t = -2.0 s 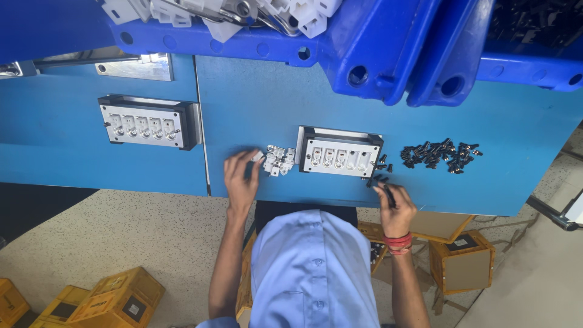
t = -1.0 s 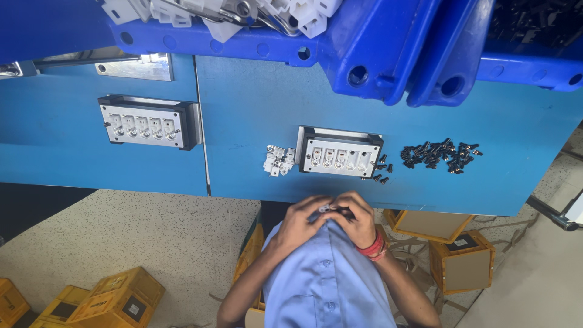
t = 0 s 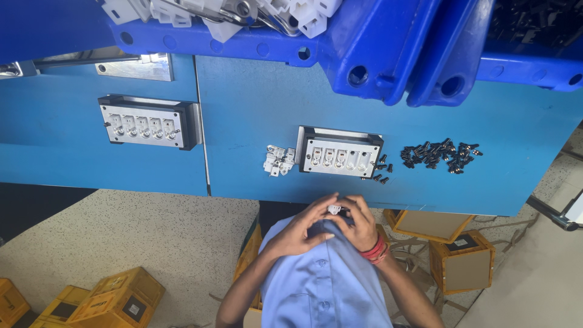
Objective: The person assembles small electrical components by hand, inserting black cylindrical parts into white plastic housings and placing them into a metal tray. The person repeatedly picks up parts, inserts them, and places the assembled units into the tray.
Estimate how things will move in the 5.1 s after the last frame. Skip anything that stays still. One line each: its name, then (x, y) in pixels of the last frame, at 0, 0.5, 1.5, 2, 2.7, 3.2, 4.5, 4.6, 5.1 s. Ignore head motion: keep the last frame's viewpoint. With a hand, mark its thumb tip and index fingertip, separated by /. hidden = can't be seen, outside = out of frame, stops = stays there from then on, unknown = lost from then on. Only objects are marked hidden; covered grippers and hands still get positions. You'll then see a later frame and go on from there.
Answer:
metal five-slot tray: (340, 159) (340, 159) (340, 159) (340, 159) (340, 159) (340, 159) (89, 140) stops
black tweezers: (347, 214) (374, 168) (355, 198) (346, 213) (332, 219) hidden hidden hidden (390, 196)
white plastic housing: (334, 210) (365, 161) (365, 161) (365, 161) (365, 161) hidden hidden hidden hidden
white plastic housing: hidden (270, 168) (306, 201) (319, 207) (315, 203) (353, 161) hidden hidden hidden
left hand: (328, 228)/(329, 195) (279, 178)/(262, 161) (300, 203)/(307, 189) (324, 216)/(326, 199) (323, 213)/(326, 191) (317, 198)/(319, 179) (89, 147)/(92, 135) (88, 149)/(93, 137) (270, 182)/(260, 169)
right hand: (329, 218)/(336, 200) (360, 168)/(371, 154) (338, 218)/(339, 208) (332, 213)/(332, 205) (337, 231)/(331, 226) (348, 172)/(358, 157) (354, 198)/(359, 186) (352, 198)/(356, 188) (382, 190)/(385, 184)

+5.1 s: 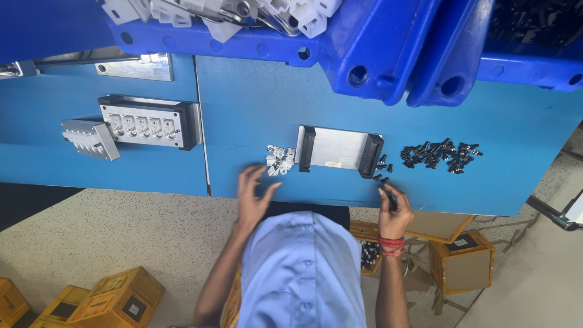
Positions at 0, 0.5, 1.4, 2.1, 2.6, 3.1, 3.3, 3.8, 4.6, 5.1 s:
metal five-slot tray: hidden hidden (173, 164) (173, 164) (173, 164) (222, 184) (298, 190) (343, 158) stops
black tweezers: (391, 198) (389, 187) (339, 212) (327, 227) (365, 218) (399, 210) (400, 211) (384, 187) (381, 183) hidden
white plastic housing: (272, 170) (281, 186) (316, 217) (309, 205) (337, 217) (388, 203) (390, 205) (374, 178) (365, 162) (365, 162)
white plastic housing: hidden hidden hidden hidden hidden hidden hidden (287, 169) (286, 166) (306, 196)
black cylindrical part: (376, 178) (377, 179) (320, 213) hidden hidden hidden hidden hidden hidden hidden
left hand: (270, 183)/(260, 170) (283, 191)/(277, 181) (318, 218)/(321, 202) (311, 209)/(317, 195) (253, 202)/(251, 173) (224, 203)/(218, 171) (293, 207)/(299, 168) (332, 173)/(349, 141) (296, 180)/(290, 175) (304, 199)/(311, 187)
right hand: (382, 192)/(386, 185) (375, 184)/(385, 176) (316, 216)/(326, 209) (323, 231)/(320, 222) (329, 225)/(335, 207) (379, 209)/(388, 197) (382, 209)/(392, 197) (363, 184)/(377, 170) (366, 178)/(378, 174) (351, 213)/(348, 205)

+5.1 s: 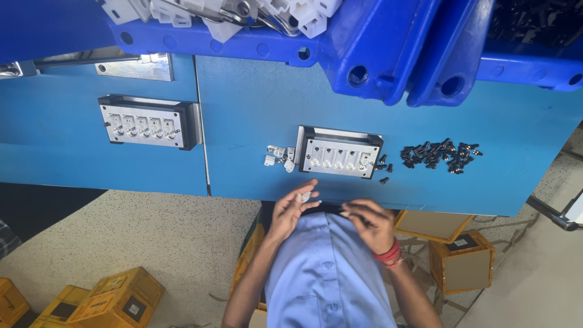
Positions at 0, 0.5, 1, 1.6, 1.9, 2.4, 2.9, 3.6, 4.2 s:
black tweezers: hidden hidden hidden (395, 212) (400, 198) (380, 195) (344, 209) (354, 203) (350, 227)
white plastic housing: (305, 196) (310, 206) (318, 202) (353, 160) stops
white plastic housing: (290, 166) (290, 166) (290, 166) (290, 166) (290, 170) (290, 175) (316, 204) (332, 203) (329, 201)
black cylindrical part: (384, 180) (384, 180) (384, 180) (384, 180) (384, 180) (370, 185) (324, 205) hidden hidden
left hand: (303, 199)/(310, 187) (315, 211)/(321, 195) (320, 209)/(327, 195) (355, 172)/(355, 154) (315, 175)/(309, 162) (295, 182)/(285, 177) (320, 211)/(324, 195) (339, 208)/(339, 194) (330, 206)/(339, 194)
right hand: (350, 213)/(347, 205) (333, 210)/(331, 202) (334, 236)/(331, 229) (392, 215)/(396, 211) (391, 192)/(394, 183) (367, 191)/(370, 186) (321, 212)/(333, 204) (346, 202)/(347, 198) (346, 231)/(342, 225)

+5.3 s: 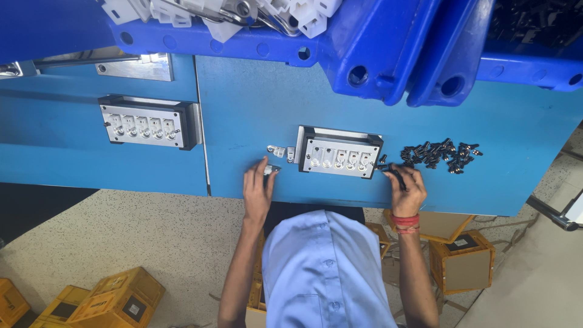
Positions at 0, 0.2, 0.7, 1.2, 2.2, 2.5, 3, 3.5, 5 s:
black tweezers: (399, 179) (391, 197) (341, 211) (335, 235) (402, 199) (383, 181) (342, 220) hidden (383, 188)
white plastic housing: (270, 169) (280, 187) (318, 207) (315, 206) (329, 158) stops
white plastic housing: (277, 151) (277, 151) (277, 151) (277, 151) (278, 158) (278, 160) (311, 205) (321, 205) (316, 157)
black cylindrical part: (388, 169) (376, 190) (326, 207) hidden hidden hidden hidden hidden hidden
left hand: (276, 175)/(264, 160) (277, 186)/(280, 179) (318, 219)/(322, 201) (319, 209)/(323, 198) (301, 163)/(294, 143) (281, 167)/(278, 155) (315, 210)/(313, 198) (323, 209)/(329, 195) (338, 175)/(337, 171)
right hand: (385, 173)/(394, 166) (372, 194)/(379, 186) (323, 214)/(333, 204) (334, 243)/(333, 237) (392, 189)/(393, 180) (372, 179)/(382, 171) (327, 219)/(330, 212) (346, 227)/(343, 220) (368, 187)/(369, 182)

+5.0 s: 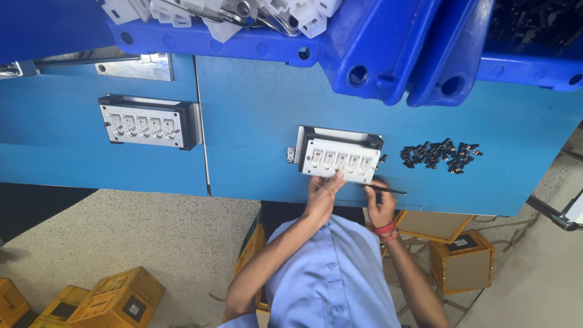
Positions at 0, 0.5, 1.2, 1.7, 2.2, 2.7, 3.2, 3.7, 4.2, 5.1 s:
metal five-slot tray: (341, 161) (109, 158) (88, 134) stops
black tweezers: (383, 189) (384, 188) (404, 119) hidden hidden hidden hidden hidden (342, 220) (331, 116)
black cylindrical part: hidden hidden hidden hidden hidden hidden hidden hidden (329, 211) (354, 183)
left hand: (337, 175)/(337, 171) (114, 168)/(106, 157) (78, 156)/(101, 145) (400, 199)/(412, 191) (563, 33)/(561, 13) (560, 76)/(568, 54) (331, 216)/(334, 202) (326, 212)/(330, 209) (335, 214)/(334, 211) (308, 197)/(312, 207)
right hand: (368, 188)/(369, 182) (368, 184)/(370, 178) (397, 134)/(410, 120) (422, 89)/(426, 96) (424, 77)/(428, 82) (413, 75)/(417, 76) (376, 65)/(379, 61) (347, 170)/(347, 160) (331, 222)/(338, 209) (329, 122)/(336, 115)

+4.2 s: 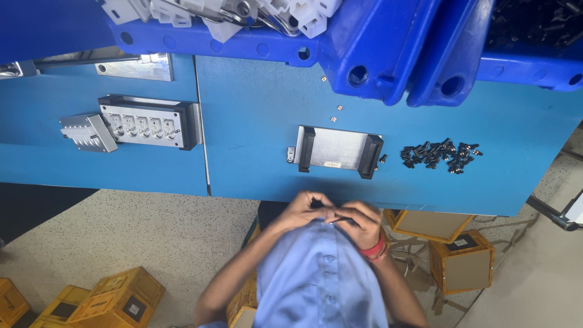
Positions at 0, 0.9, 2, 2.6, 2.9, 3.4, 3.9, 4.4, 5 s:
black tweezers: (341, 220) (329, 115) (335, 219) (362, 167) (338, 109) (336, 225) (376, 191) (362, 199) (341, 211)
black cylindrical part: (328, 210) (353, 182) stops
black cylindrical part: hidden hidden (330, 201) (338, 184) stops
black cylindrical part: hidden hidden hidden hidden (308, 201) (327, 209) (367, 184) stops
small metal contact: (333, 119) hidden (332, 201) hidden hidden hidden hidden hidden hidden
small metal contact: (340, 108) (340, 108) (340, 108) (340, 108) (335, 148) (329, 208) hidden hidden hidden
left hand: (334, 213)/(333, 211) (307, 197)/(311, 207) (326, 206)/(332, 196) (313, 198)/(322, 192) (311, 204)/(314, 196) (325, 213)/(329, 209) (331, 195)/(340, 190) (317, 199)/(322, 194) (337, 205)/(339, 200)
right hand: (330, 221)/(336, 209) (327, 121)/(334, 114) (329, 211)/(333, 201) (348, 166)/(350, 157) (331, 116)/(339, 109) (331, 217)/(331, 211) (364, 187)/(376, 179) (361, 102)/(369, 96) (337, 209)/(343, 201)

